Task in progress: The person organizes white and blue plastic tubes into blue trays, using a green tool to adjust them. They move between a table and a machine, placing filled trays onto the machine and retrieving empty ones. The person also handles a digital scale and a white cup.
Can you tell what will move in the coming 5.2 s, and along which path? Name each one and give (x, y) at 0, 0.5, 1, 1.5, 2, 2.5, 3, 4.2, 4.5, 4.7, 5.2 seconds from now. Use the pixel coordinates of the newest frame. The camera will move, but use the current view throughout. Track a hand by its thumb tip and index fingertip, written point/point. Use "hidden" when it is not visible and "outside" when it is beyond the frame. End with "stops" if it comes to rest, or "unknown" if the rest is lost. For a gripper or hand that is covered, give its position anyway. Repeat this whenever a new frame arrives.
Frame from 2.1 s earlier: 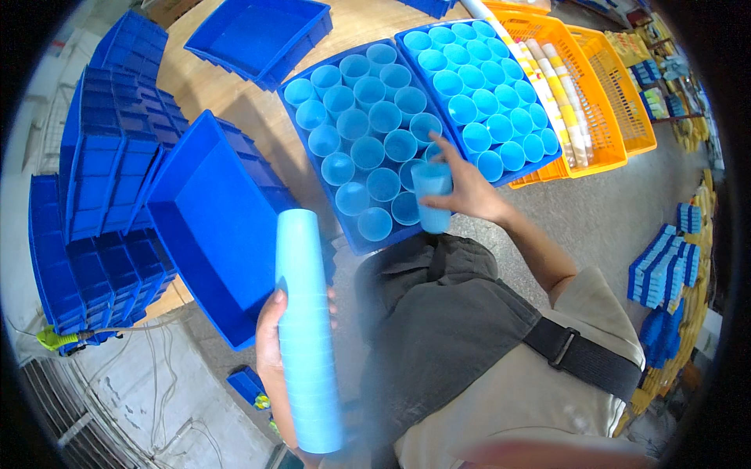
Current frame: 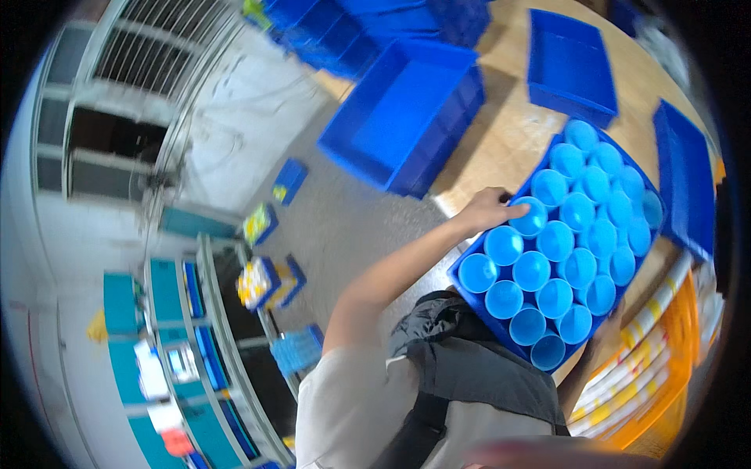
blue tray of blue cups: (561, 244) (571, 264) (377, 282) (284, 304) (312, 309) (326, 311) (326, 311) (326, 311) hidden hidden hidden
blue tray of blue cups: hidden (522, 186) (285, 226) (265, 322) (305, 330) (316, 329) (327, 329) hidden hidden hidden hidden
left hand: (525, 210)/(507, 198) (506, 245)/(510, 226) (275, 308)/(284, 264) (270, 320)/(284, 315) (311, 325)/(321, 321) (348, 324)/(354, 333) (365, 362)/(370, 366) (361, 367)/(366, 367) (407, 423)/(414, 421) (440, 413)/(449, 407) (472, 417)/(472, 411)
right hand: (605, 298)/(618, 287) (635, 281)/(645, 271) (469, 252)/(484, 232) (277, 267)/(289, 272) (299, 287)/(310, 293) (344, 288)/(351, 280) (345, 311)/(352, 301) (318, 315)/(322, 313) (324, 382)/(330, 380) (334, 400)/(339, 396) (401, 449)/(404, 444)

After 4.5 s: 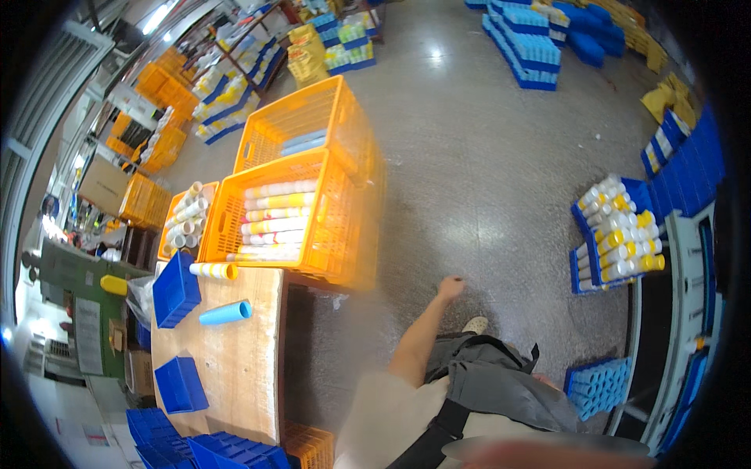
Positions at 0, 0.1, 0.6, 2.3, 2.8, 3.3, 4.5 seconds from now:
left hand: (465, 285)/(461, 282) (419, 286)/(413, 285) (401, 261)/(403, 265) unknown
right hand: (524, 384)/(518, 383) (522, 360)/(517, 359) (483, 252)/(480, 256) (341, 41)/(343, 42) (328, 50)/(331, 52) (286, 41)/(288, 41) (284, 12)/(285, 13)

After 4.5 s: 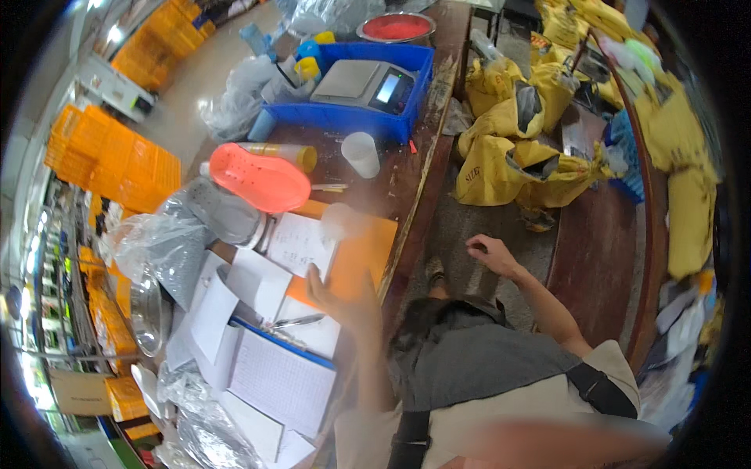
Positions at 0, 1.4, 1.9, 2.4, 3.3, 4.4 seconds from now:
white plastic cup: (361, 155) (386, 259) (362, 162) (364, 162) (382, 168) (376, 170)
translucent plastic cup: (339, 223) (340, 233) (337, 70) (332, 76) stops
left hand: (362, 270)/(313, 267) (390, 239)/(363, 281) (372, 153)/(335, 180) (366, 154)/(338, 179) (386, 159)/(359, 186) (379, 161)/(353, 188)
right hand: (471, 252)/(470, 246) (359, 243)/(321, 226) (346, 78)/(334, 57) (410, 65)/(399, 72) (417, 80)/(414, 93) (411, 72)/(404, 82)

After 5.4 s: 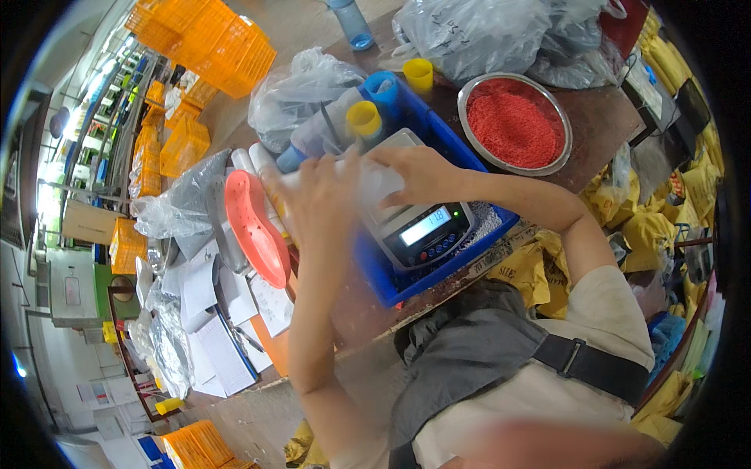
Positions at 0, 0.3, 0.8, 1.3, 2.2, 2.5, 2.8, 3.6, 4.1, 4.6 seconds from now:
white plastic cup: (315, 188) (331, 158) (318, 371) (327, 431) outside outside outside outside outside outside
translucent plastic cup: (378, 183) (401, 160) (385, 177) (385, 177) hidden hidden hidden hidden hidden hidden
left hand: (348, 190)/(350, 153) (372, 164)/(381, 144) (277, 375)/(294, 338) (311, 433)/(314, 420) outside/(248, 467) outside outside outside outside outside
right hand: (384, 205)/(372, 161) (398, 203)/(383, 152) (498, 187)/(496, 172) (345, 435)/(320, 418) outside outside outside outside outside outside

